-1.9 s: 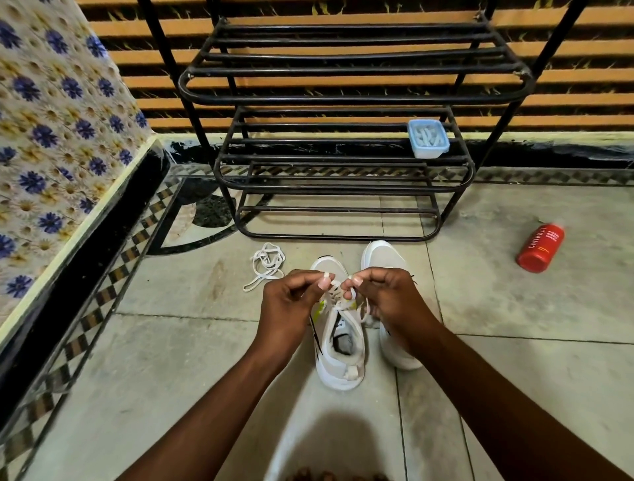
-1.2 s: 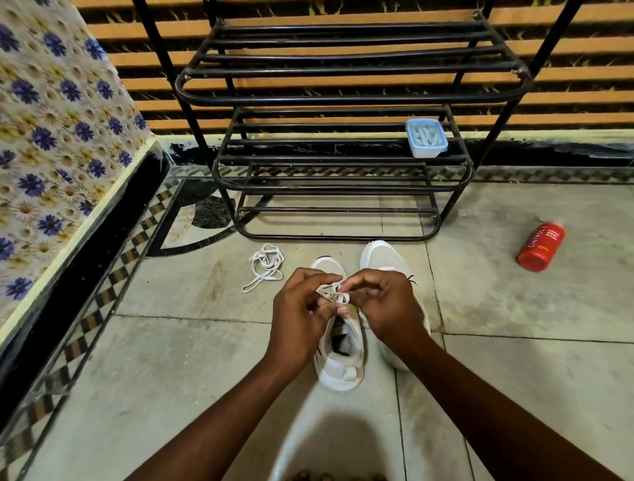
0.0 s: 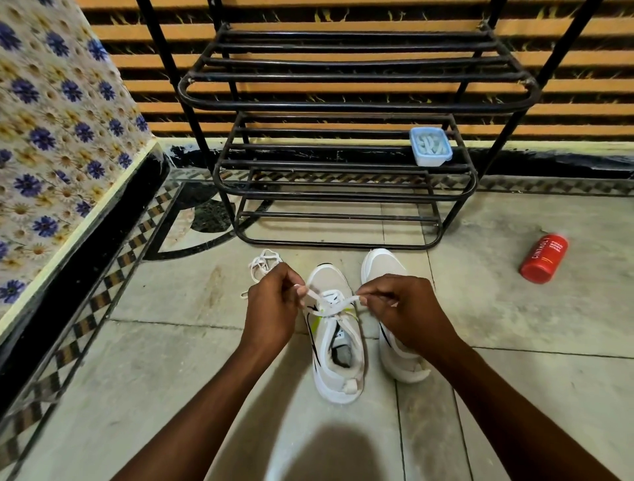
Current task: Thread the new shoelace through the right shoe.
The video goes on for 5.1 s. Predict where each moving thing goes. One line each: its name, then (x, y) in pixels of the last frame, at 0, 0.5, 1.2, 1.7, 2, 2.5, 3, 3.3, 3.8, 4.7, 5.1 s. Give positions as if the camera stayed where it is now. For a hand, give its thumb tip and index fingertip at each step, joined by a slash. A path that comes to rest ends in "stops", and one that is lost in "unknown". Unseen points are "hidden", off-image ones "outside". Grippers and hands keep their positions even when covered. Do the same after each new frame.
white shoelace (first): (331, 304) (333, 300) (339, 299) (348, 297) (345, 297) (342, 296) (336, 301) (337, 300) (332, 313) (332, 319) (332, 320)
left hand: (292, 289)/(298, 291) (306, 279)/(314, 275) (333, 278)/(331, 282) (344, 298)/(341, 299) (344, 307)/(342, 304) (346, 302)/(322, 296) (328, 304)/(328, 288) (325, 303)/(324, 290) (286, 319)/(287, 310) (276, 334)/(278, 325) (277, 334)/(281, 328)
right hand: (366, 299)/(358, 296) (362, 301)/(356, 297) (358, 291)/(349, 290) (366, 292)/(359, 294) (361, 292)/(351, 287) (350, 294)/(346, 289) (349, 298)/(347, 292) (349, 297)/(346, 294) (392, 304)/(386, 299) (409, 323)/(404, 325) (412, 326)/(406, 323)

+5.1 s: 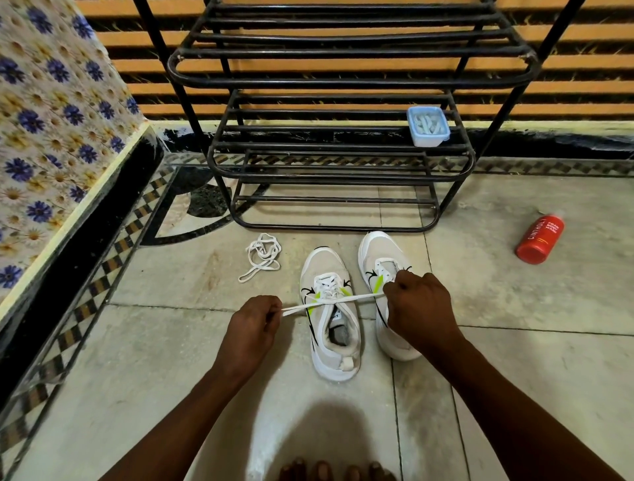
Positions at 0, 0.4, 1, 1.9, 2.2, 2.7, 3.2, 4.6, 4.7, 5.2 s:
white sneaker with green accents (left shoe): (331, 315) (331, 315) (333, 308) (322, 301) (328, 305) (327, 308) (327, 313) stops
white shoelace (first): (329, 300) (330, 300) (331, 292) (326, 287) stops
white shoelace (second): (262, 255) (262, 255) (262, 255) (260, 256) (282, 286) (283, 290) (274, 279) (276, 338) stops
left hand: (275, 316)/(279, 309) (277, 318)/(279, 311) (327, 325)/(326, 290) (256, 298)/(258, 297) (273, 320)/(280, 321) (276, 304)/(274, 303) (267, 248)/(266, 249) (276, 308)/(274, 324) (260, 330)/(259, 342) (267, 305)/(272, 315)
right hand: (407, 306)/(402, 303) (407, 303)/(401, 304) (347, 318)/(349, 309) (321, 294)/(329, 284) (322, 295)/(330, 286) (312, 296)/(317, 284) (285, 273)/(280, 263) (325, 269)/(322, 271) (323, 274)/(320, 277) (316, 269)/(314, 272)

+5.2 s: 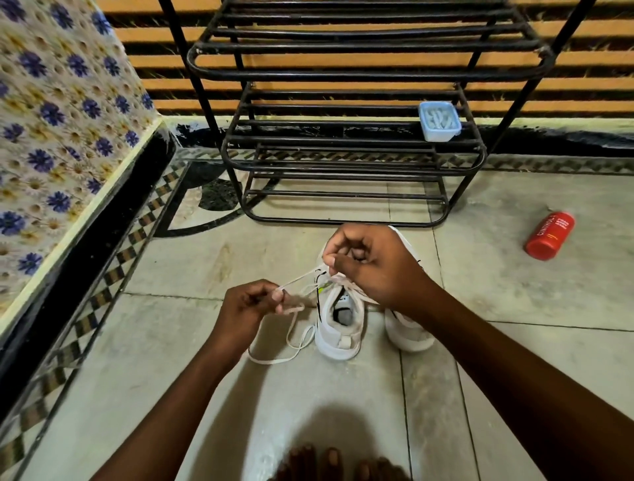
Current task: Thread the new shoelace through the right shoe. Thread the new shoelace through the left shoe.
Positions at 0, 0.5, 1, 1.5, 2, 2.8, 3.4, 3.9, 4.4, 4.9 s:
white shoelace (second): (290, 322) (291, 325) (276, 312) (275, 320) (286, 323) (263, 323) (372, 346) (408, 317) (381, 356) (385, 335)
left hand: (280, 293)/(285, 303) (300, 290)/(307, 283) (265, 274)/(277, 281) (294, 275)/(285, 253) (293, 294)/(292, 282) (297, 349)/(294, 349) (370, 360)/(366, 360) (396, 345)/(398, 331) (400, 299)/(397, 310) (400, 277)/(399, 277)
right hand: (330, 257)/(328, 259) (311, 262)/(308, 263) (328, 230)/(320, 232) (289, 232)/(286, 232) (306, 259)/(303, 262) (330, 302)/(322, 305) (386, 282)/(378, 282) (444, 287)/(428, 285) (430, 280)/(422, 276) (435, 280)/(438, 255)

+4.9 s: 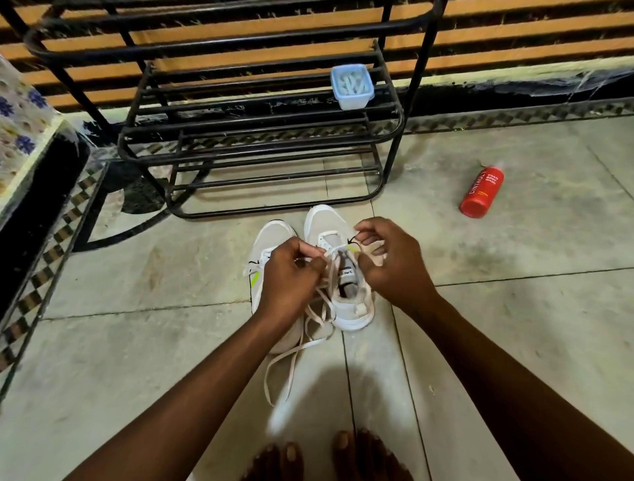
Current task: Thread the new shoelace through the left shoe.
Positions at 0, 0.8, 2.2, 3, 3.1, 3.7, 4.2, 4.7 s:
white sneaker with green accents (right shoe): (340, 271) (345, 278) stops
white shoelace (second): (312, 322) (307, 319) (306, 330) (307, 332) (307, 333) (305, 334) (305, 331) (306, 329)
left hand: (323, 260)/(321, 260) (335, 222)/(337, 229) (345, 255)/(348, 248) (345, 248)/(351, 234) (344, 247)/(346, 237) (345, 257)/(346, 253) (340, 253)/(346, 248) (342, 252)/(343, 246)
right hand: (359, 257)/(358, 231) (350, 260)/(354, 241) (352, 247)/(365, 240) (361, 254)/(364, 242) (360, 254)/(364, 242) (361, 254)/(363, 247) (369, 259)/(362, 248) (362, 254)/(358, 247)

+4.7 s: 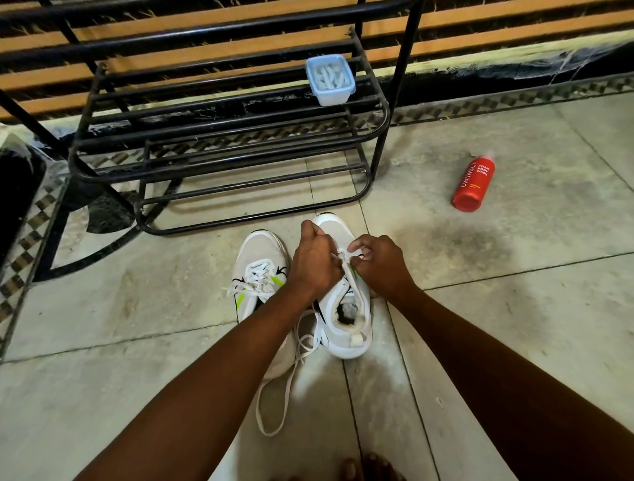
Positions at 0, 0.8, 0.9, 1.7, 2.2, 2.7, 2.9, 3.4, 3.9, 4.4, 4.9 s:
white shoelace (second): (301, 347) (303, 350) (302, 350) (387, 243) (352, 252) (372, 243) (383, 247) (360, 250) (328, 197) (321, 228) (325, 226)
left hand: (333, 260)/(334, 254) (336, 268)/(337, 252) (333, 262)/(339, 254) (339, 258)/(334, 250) (344, 259)/(335, 251) (338, 259)/(334, 250) (338, 260)/(334, 251) (334, 236)/(330, 231) (271, 200)/(271, 204) (193, 251)/(194, 257) (308, 203)/(316, 206)
right hand: (355, 261)/(350, 253) (353, 260)/(350, 251) (354, 260)/(349, 252) (471, 221)/(476, 213) (358, 258)/(356, 246) (429, 242)/(426, 232) (455, 259)/(450, 248) (373, 251)/(363, 231) (364, 196)/(367, 200) (390, 219)/(397, 221) (324, 250)/(314, 222)

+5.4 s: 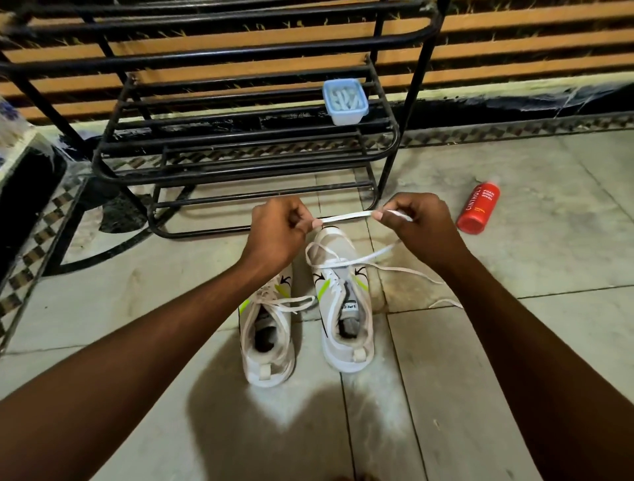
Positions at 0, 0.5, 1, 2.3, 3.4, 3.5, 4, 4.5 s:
white shoelace (second): (357, 253) (339, 249) (444, 289) (425, 282) (419, 274) (427, 273) (402, 265) (391, 260)
left hand: (315, 221)/(311, 227) (322, 232)/(324, 234) (341, 276)/(334, 260) (323, 285)/(323, 293) (331, 280)/(321, 277) (331, 268)/(324, 271) (311, 269)/(327, 270) (285, 236)/(295, 229)
right hand: (375, 213)/(386, 223) (349, 260)/(343, 223) (348, 248)/(347, 251) (322, 270)/(334, 269) (340, 270)/(340, 261) (346, 271)/(347, 267) (343, 307)/(349, 284) (343, 305)/(345, 287)

